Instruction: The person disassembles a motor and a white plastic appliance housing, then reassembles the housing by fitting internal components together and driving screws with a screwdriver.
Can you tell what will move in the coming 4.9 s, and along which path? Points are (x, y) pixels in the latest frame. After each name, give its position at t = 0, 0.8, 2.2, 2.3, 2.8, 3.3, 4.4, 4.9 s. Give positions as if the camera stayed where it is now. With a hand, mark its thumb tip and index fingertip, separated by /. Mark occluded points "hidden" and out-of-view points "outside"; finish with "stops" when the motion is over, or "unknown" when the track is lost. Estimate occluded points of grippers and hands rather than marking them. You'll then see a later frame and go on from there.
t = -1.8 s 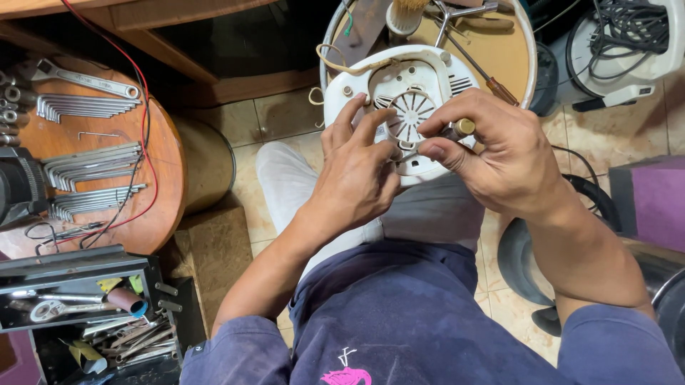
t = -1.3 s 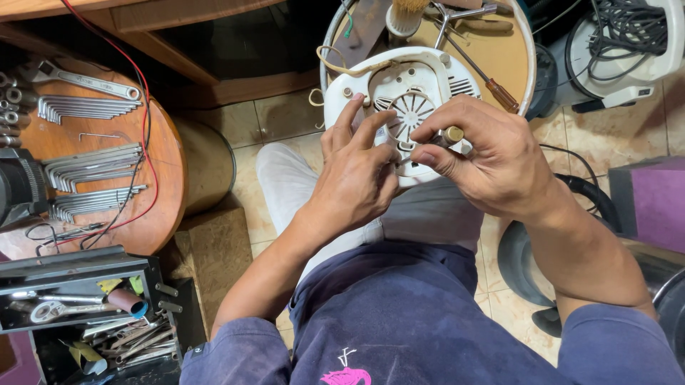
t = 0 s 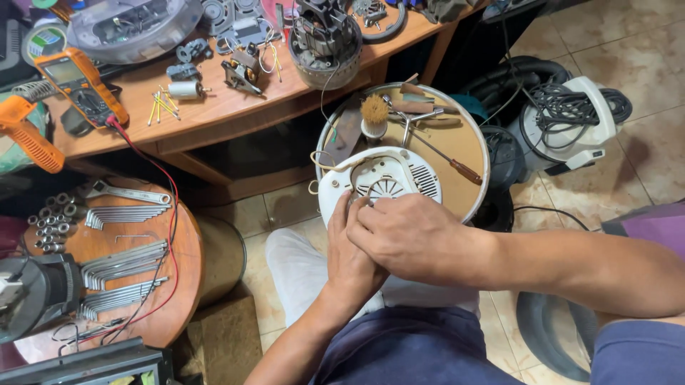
left hand: (397, 242)/(386, 207) (395, 247)/(389, 217) (382, 248)/(384, 240) (385, 249)/(386, 238) (384, 244)/(382, 235) (380, 248)/(384, 236) (391, 246)/(393, 228) (387, 241)/(388, 217)
right hand: (372, 244)/(360, 224) (374, 241)/(370, 224) (377, 246)/(367, 228) (371, 242)/(374, 225) (385, 247)/(372, 227) (377, 242)/(382, 228) (384, 242)/(398, 225) (383, 238)/(403, 218)

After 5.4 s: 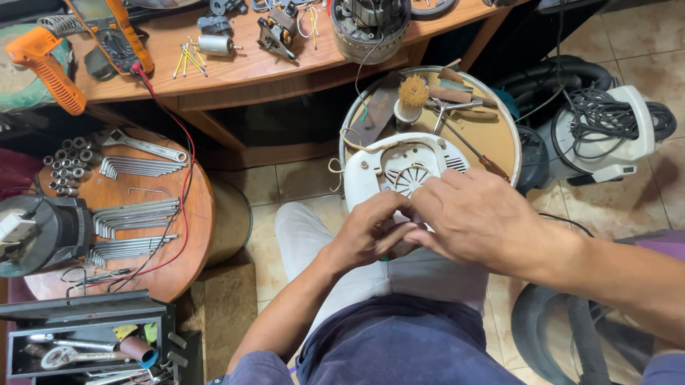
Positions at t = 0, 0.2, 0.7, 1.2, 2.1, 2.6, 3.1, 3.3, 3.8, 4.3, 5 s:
white plastic appliance housing: (406, 182) (408, 181) (412, 180) (412, 181) (409, 178) (407, 176) (408, 181) (413, 181) (403, 179) (402, 177) (447, 166)
purple and silver handled screwdriver: hidden hidden hidden hidden hidden hidden (479, 192) (553, 117) (468, 153) (467, 149) hidden
left hand: (413, 229)/(411, 207) (412, 232)/(417, 210) (417, 237)/(414, 207) (416, 235)/(416, 211) (413, 232)/(412, 214) (412, 231)/(427, 204) (415, 227)/(422, 194) (391, 191)/(382, 153) (370, 178)/(349, 156) (374, 184)/(373, 171) (419, 176)/(406, 163)
right hand: (412, 231)/(435, 209) (412, 234)/(428, 214) (412, 236)/(429, 219) (408, 232)/(426, 222) (420, 229)/(425, 218) (406, 226)/(432, 215) (446, 197)/(466, 187) (549, 127)/(562, 128) (473, 170)/(479, 157) (476, 165)/(479, 148) (498, 163)/(507, 146)

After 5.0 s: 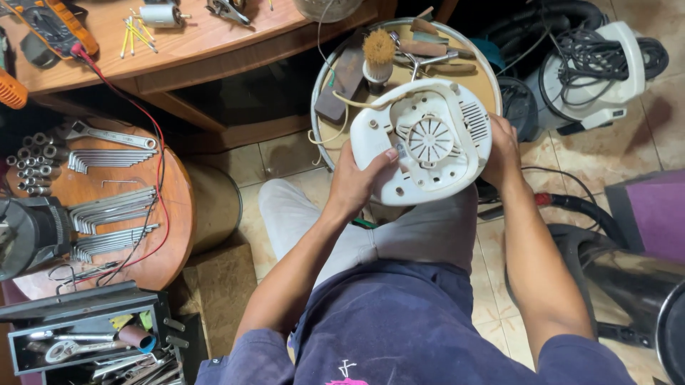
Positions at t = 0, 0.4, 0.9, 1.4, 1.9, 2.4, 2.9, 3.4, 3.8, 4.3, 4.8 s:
white plastic appliance housing: (421, 140) (448, 121) (438, 124) (450, 119) (448, 121) (448, 121) (455, 129) (453, 127) (453, 135) (444, 127) (437, 133)
purple and silver handled screwdriver: hidden hidden (530, 106) (532, 97) (378, 186) (395, 181) (395, 181) (395, 181) (395, 181) hidden hidden
cream power cord: (340, 101) (340, 101) (340, 101) (340, 101) (362, 98) (384, 124) (465, 203) (436, 163) (449, 160) (452, 149) (455, 152)
left hand: (390, 155)/(378, 141) (413, 132)/(398, 125) (413, 134)/(394, 130) (351, 132)/(339, 114) (356, 104)/(357, 75) (387, 132)/(379, 118) (423, 138)/(431, 122) (411, 134)/(420, 121) (423, 137)/(425, 117) (419, 137)/(410, 123) (421, 169)/(419, 139)
right hand: (476, 131)/(485, 112) (473, 124)/(489, 106) (518, 113)/(514, 119) (511, 109)/(516, 92) (395, 202)/(387, 183) (342, 186)/(349, 166) (484, 228)/(481, 206) (459, 199)/(455, 172) (460, 168)/(465, 161) (478, 157)/(468, 144) (479, 163)/(464, 152)

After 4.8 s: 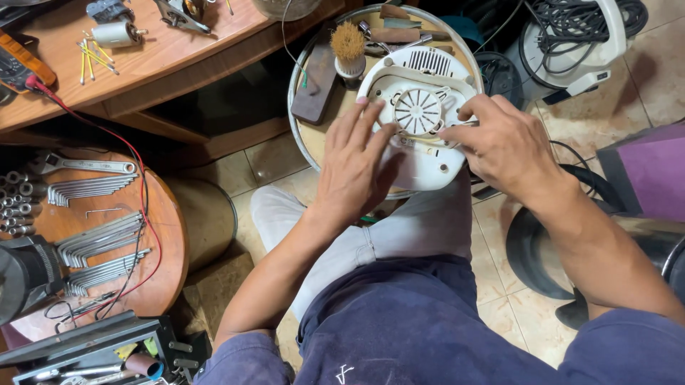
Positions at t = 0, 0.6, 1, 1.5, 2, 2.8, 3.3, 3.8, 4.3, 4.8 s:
cream power cord: (426, 139) (453, 121) (492, 134) (431, 89) (390, 96) (396, 110) (383, 117) (403, 139) (445, 139) (443, 123)
left hand: (400, 158)/(394, 127) (452, 130)/(438, 92) (453, 118)/(437, 95) (435, 108)/(421, 89) (392, 109)/(395, 77) (382, 101)/(384, 81) (381, 113)/(386, 84) (386, 111)/(390, 88) (402, 118)/(391, 81) (414, 145)/(400, 92)
right hand: (460, 144)/(443, 134) (461, 114)/(475, 92) (490, 148)/(495, 132) (443, 80)/(439, 71) (397, 86)/(399, 59) (422, 118)/(407, 111) (389, 152)/(383, 147) (438, 153)/(416, 138) (482, 146)/(475, 135) (454, 94)/(451, 68)

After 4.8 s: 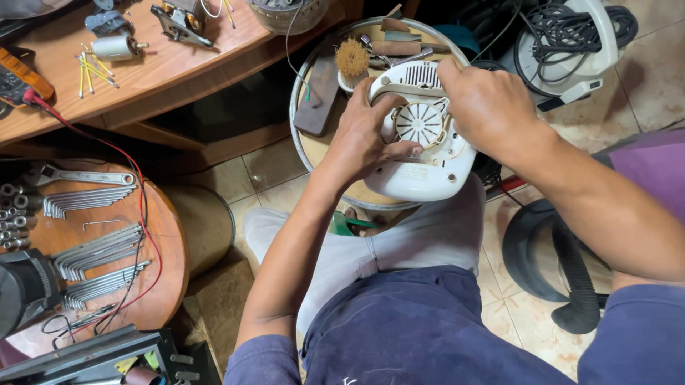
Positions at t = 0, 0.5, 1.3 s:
cream power cord: (446, 128) (440, 105) (446, 91)
left hand: (419, 152)/(403, 99) (446, 119)/(400, 92) (438, 111)/(401, 89)
right hand: (456, 100)/(454, 74) (447, 98)/(451, 85) (473, 94)/(467, 80)

